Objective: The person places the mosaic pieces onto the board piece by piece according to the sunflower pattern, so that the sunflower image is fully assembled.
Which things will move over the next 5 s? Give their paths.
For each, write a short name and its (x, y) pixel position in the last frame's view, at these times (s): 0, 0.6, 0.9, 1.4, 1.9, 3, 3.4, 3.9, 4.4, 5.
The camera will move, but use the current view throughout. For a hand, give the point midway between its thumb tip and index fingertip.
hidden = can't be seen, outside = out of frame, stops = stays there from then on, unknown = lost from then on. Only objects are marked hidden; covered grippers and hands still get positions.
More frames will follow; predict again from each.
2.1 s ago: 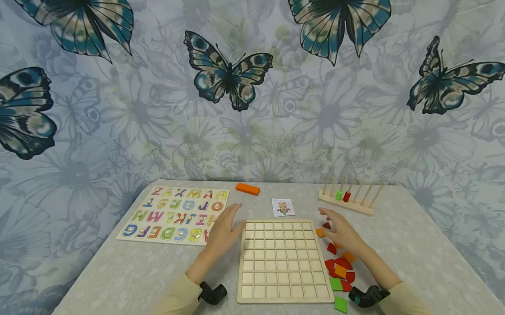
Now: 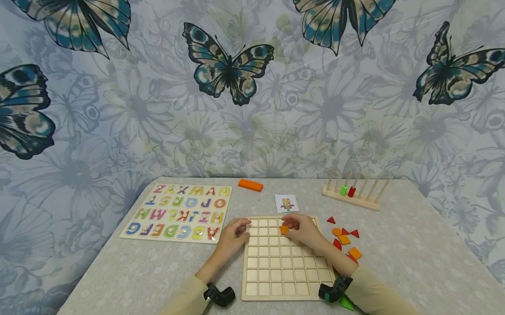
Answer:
red triangle tile: (331, 220) (331, 220) (331, 220) (331, 220) (331, 219) (318, 218) (296, 224) (293, 230) stops
right hand: (276, 227) (276, 225) (283, 219) (321, 214) (326, 216) (307, 215) (286, 223) (284, 227) (283, 227) (291, 221)

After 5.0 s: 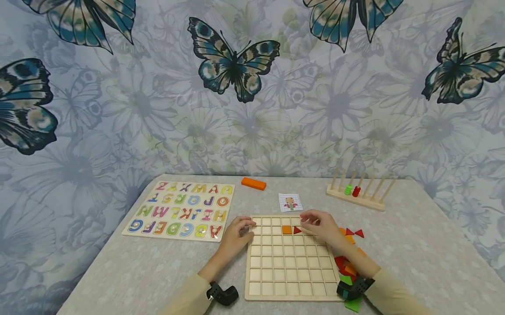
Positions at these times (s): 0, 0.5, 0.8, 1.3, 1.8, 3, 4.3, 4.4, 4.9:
red triangle tile: (360, 233) (360, 233) (360, 233) (358, 231) (316, 224) (278, 229) stops
right hand: (295, 221) (339, 223) (351, 230) (350, 227) (310, 222) (270, 227) (307, 213) (318, 216) (339, 229)

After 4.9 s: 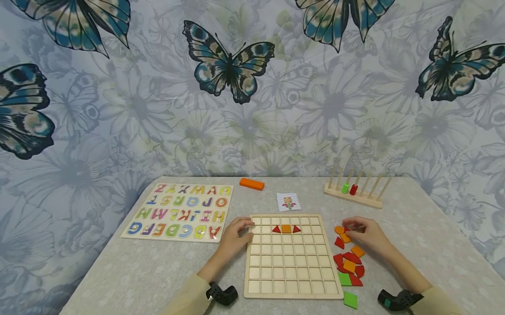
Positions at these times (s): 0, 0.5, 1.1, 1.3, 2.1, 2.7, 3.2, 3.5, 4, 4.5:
orange square tile: (346, 238) (345, 237) (346, 237) (337, 233) (297, 236) stops
orange round tile: (339, 229) (339, 229) (339, 229) (339, 229) (339, 229) (339, 229) (339, 229) (339, 229) (336, 228) (321, 226)
right hand: (337, 228) (335, 233) (334, 233) (325, 229) (287, 236) (288, 234) (317, 222) (327, 223) (327, 224) (311, 223)

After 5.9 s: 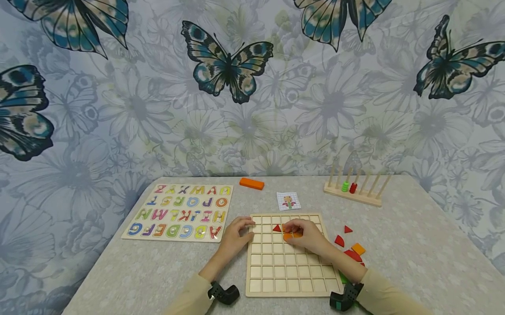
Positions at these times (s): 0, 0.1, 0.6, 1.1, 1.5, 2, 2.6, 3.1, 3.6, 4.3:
orange square tile: (358, 249) (358, 249) (358, 249) (358, 249) (359, 251) (338, 233) (289, 230) (279, 237) stops
right hand: (278, 234) (279, 232) (312, 224) (347, 241) (352, 245) (331, 230) (284, 229) (270, 235) (270, 235) (300, 222)

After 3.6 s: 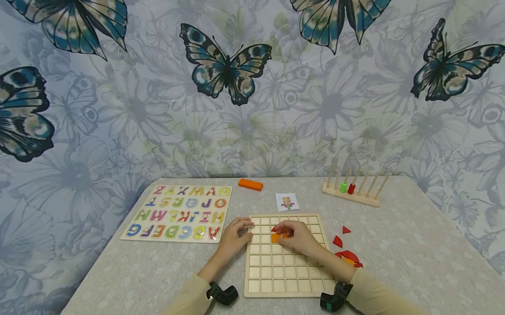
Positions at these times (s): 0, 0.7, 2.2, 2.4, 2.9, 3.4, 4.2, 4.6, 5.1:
red triangle tile: (346, 230) (346, 230) (319, 232) (302, 242) (298, 247) stops
orange square tile: (348, 261) (348, 261) (348, 261) (348, 261) (348, 261) (348, 261) (347, 263) (347, 262) (317, 247)
right hand: (268, 235) (299, 223) (308, 231) (292, 240) (286, 246) (287, 246) (337, 256) (335, 258) (306, 245)

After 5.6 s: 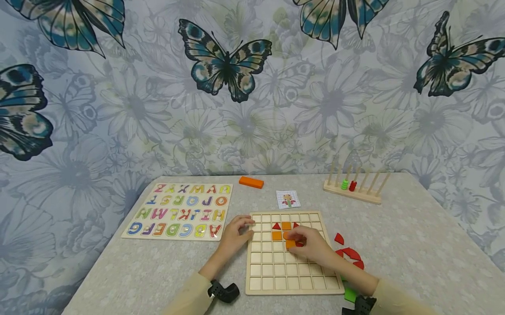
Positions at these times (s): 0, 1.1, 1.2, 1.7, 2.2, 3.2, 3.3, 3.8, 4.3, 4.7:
red triangle tile: hidden hidden hidden hidden (346, 250) (346, 250) (346, 250) (341, 243) (288, 238) (278, 244)
right hand: (280, 243) (297, 231) (305, 230) (327, 237) (336, 237) (341, 244) (339, 245) (331, 241) (281, 238) (270, 243)

